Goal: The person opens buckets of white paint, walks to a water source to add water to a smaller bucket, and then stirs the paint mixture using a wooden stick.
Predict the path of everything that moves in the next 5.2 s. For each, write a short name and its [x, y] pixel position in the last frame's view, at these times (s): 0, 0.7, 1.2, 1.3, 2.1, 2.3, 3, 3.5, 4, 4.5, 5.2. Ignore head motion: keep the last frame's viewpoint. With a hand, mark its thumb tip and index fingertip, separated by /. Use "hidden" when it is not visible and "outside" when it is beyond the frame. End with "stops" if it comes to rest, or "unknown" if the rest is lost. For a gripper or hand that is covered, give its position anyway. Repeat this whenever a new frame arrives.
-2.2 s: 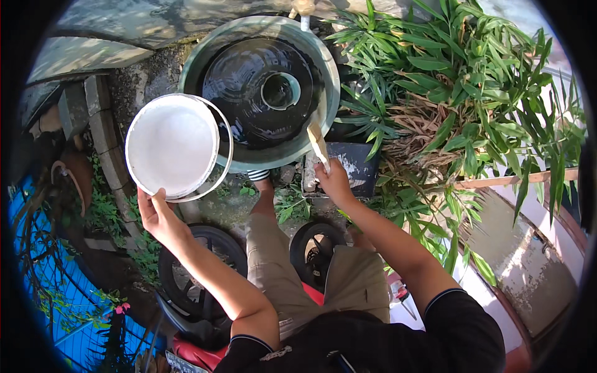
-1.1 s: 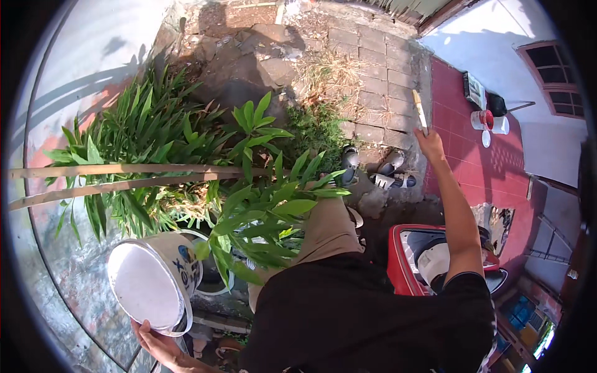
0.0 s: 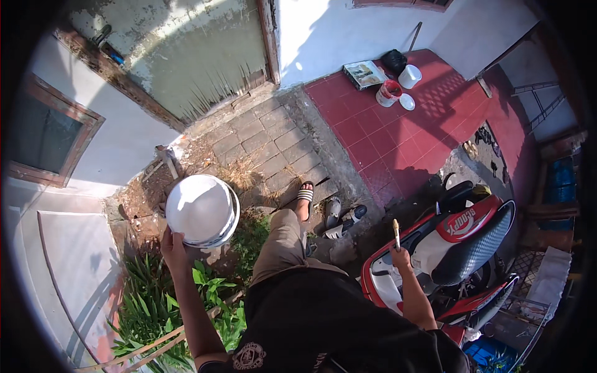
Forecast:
small white bucket with handle: [201, 211] [304, 98] [382, 67] [392, 65] [448, 67] [454, 64] [451, 71] [439, 74] [427, 77] [430, 72] [430, 72]
wide paintbrush with pale handle: [396, 234] [435, 186] [491, 152] [492, 157] [507, 158] [508, 135] [475, 78] [456, 74] [435, 67] [428, 64] [411, 68]
left hand: [179, 231]/[173, 218] [282, 101]/[274, 95] [370, 60]/[362, 59] [383, 59]/[374, 57] [440, 64]/[435, 61] [447, 63]/[441, 59] [448, 74]/[442, 71] [436, 79]/[429, 77] [423, 80]/[417, 77] [429, 72]/[427, 74] [415, 70]/[416, 71]
right hand: [390, 244]/[393, 252] [430, 193]/[430, 203] [488, 153]/[481, 155] [486, 160]/[481, 162] [504, 154]/[502, 157] [504, 132]/[503, 137] [476, 80]/[475, 83] [457, 79]/[458, 80] [438, 70]/[437, 73] [434, 65]/[433, 70] [416, 40]/[419, 37]

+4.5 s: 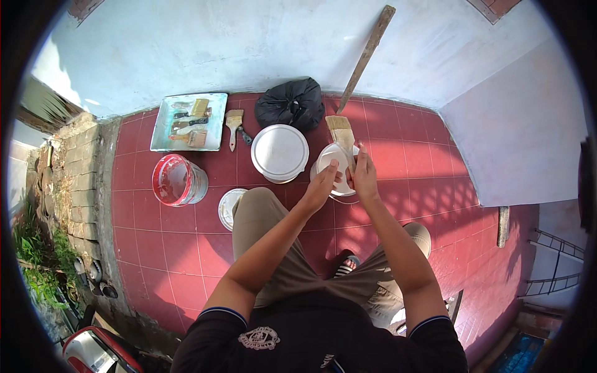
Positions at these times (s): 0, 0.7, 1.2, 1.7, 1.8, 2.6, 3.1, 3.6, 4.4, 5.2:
wide paintbrush with pale handle: [343, 138] [252, 135] [228, 142] [225, 125] [227, 124] [236, 121] stops
long wooden stick: [367, 56] [367, 56] [371, 65] [412, 133] [408, 147] [399, 151] [395, 154] [389, 160] [389, 162] [384, 162]
left hand: [335, 163]/[336, 165] [261, 145]/[274, 149] [237, 151]/[250, 154] [237, 132]/[250, 131] [238, 131]/[251, 129] [245, 128]/[258, 128] stops
right hand: [362, 147]/[350, 163] [366, 62]/[389, 58] [371, 47]/[378, 54] [431, 121]/[428, 118] [397, 146]/[396, 143] [379, 154]/[379, 152] [370, 155]/[372, 152] [368, 156]/[368, 150] [366, 167]/[367, 161] [368, 160]/[366, 158]

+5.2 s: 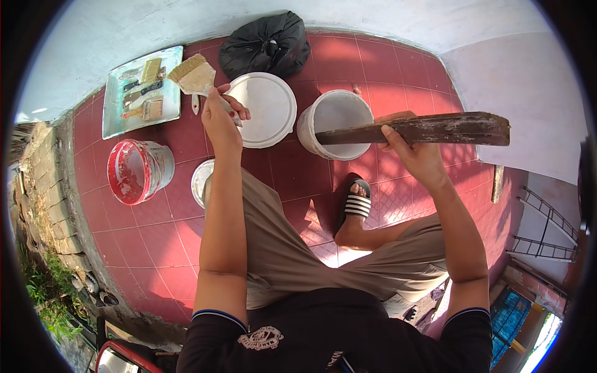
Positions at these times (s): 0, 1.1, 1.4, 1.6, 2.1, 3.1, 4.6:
long wooden stick: [418, 131] [410, 125] [409, 120] [409, 117] [414, 123] [424, 115] [424, 117]
right hand: [390, 122]/[387, 119] [387, 121]/[385, 115] [386, 112]/[384, 105] [395, 113]/[392, 107] [398, 118]/[395, 112] [393, 117]/[392, 109] [387, 113]/[387, 104]

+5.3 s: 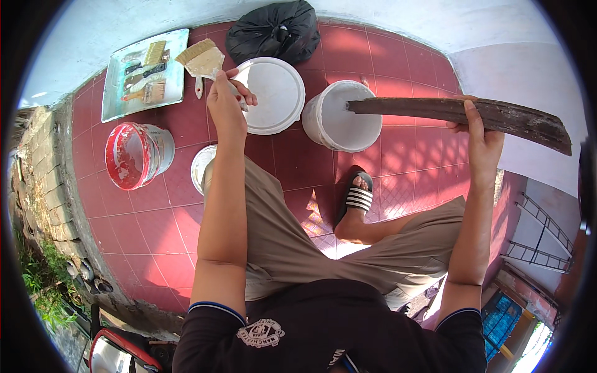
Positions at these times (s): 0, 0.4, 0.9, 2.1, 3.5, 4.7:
wide paintbrush with pale handle: [204, 62] [205, 62] [194, 67] [198, 78] [173, 95] [162, 102]
long wooden stick: [462, 111] [446, 113] [442, 113] outside [99, 104] [99, 104]
round white bucket lid: [268, 95] [268, 95] [268, 95] [268, 95] [268, 95] [248, 106]
left hand: [220, 70]/[239, 70] [219, 70]/[240, 69] [209, 73]/[231, 71] [210, 81]/[230, 82] [196, 99]/[208, 99] [187, 102]/[194, 114]
right hand: [470, 100]/[463, 95] [459, 104]/[449, 100] [459, 103]/[448, 100] outside [109, 67]/[128, 49] [273, 80]/[278, 77]

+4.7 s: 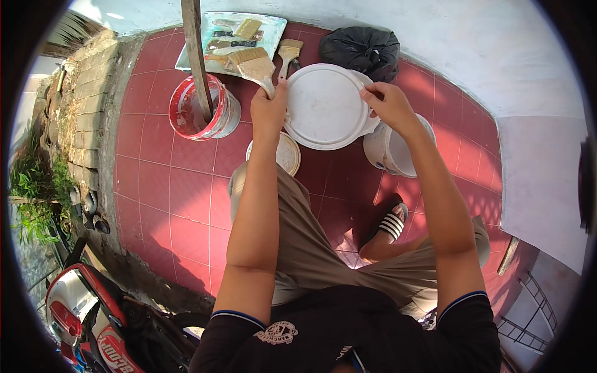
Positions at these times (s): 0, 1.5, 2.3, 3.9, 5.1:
wide paintbrush with pale handle: [257, 69] [300, 54] [403, 47] [441, 65] [443, 65]
round white bucket lid: [326, 106] [278, 152] stops
large white paint bucket: [366, 104] [342, 107] [367, 111] [372, 113] [372, 112]
left hand: [281, 78]/[281, 92] [325, 71]/[323, 77] [417, 91]/[401, 91] [444, 106]/[427, 104] [446, 106]/[428, 105]
right hand: [362, 90]/[364, 90] [361, 131]/[358, 133] [391, 152]/[386, 150] [395, 156]/[393, 157] [395, 156]/[393, 157]

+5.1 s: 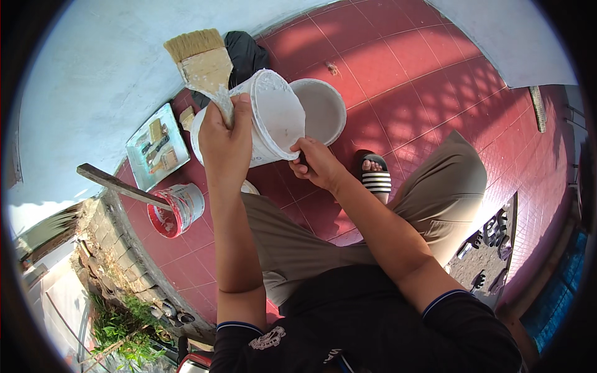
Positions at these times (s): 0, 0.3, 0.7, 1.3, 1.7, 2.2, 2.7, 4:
wide paintbrush with pale handle: [206, 70] [199, 74] [188, 82] [201, 71] [212, 62] [202, 66] [164, 112] [171, 171]
large white paint bucket: [261, 117] [260, 119] [259, 119] [260, 118] [263, 117] [260, 117] [250, 128] [219, 153]
left hand: [244, 93]/[244, 102] [238, 96]/[238, 105] [226, 99]/[230, 107] [238, 91]/[238, 105] [247, 85]/[244, 101] [236, 90]/[235, 104] [195, 121]/[203, 122] [188, 168]/[193, 170]
right hand: [294, 144]/[294, 146] [292, 145]/[292, 146] [288, 146]/[290, 146] [291, 145]/[292, 146] [293, 145]/[294, 147] [291, 146]/[291, 147] [282, 147]/[283, 144] [243, 156]/[249, 149]

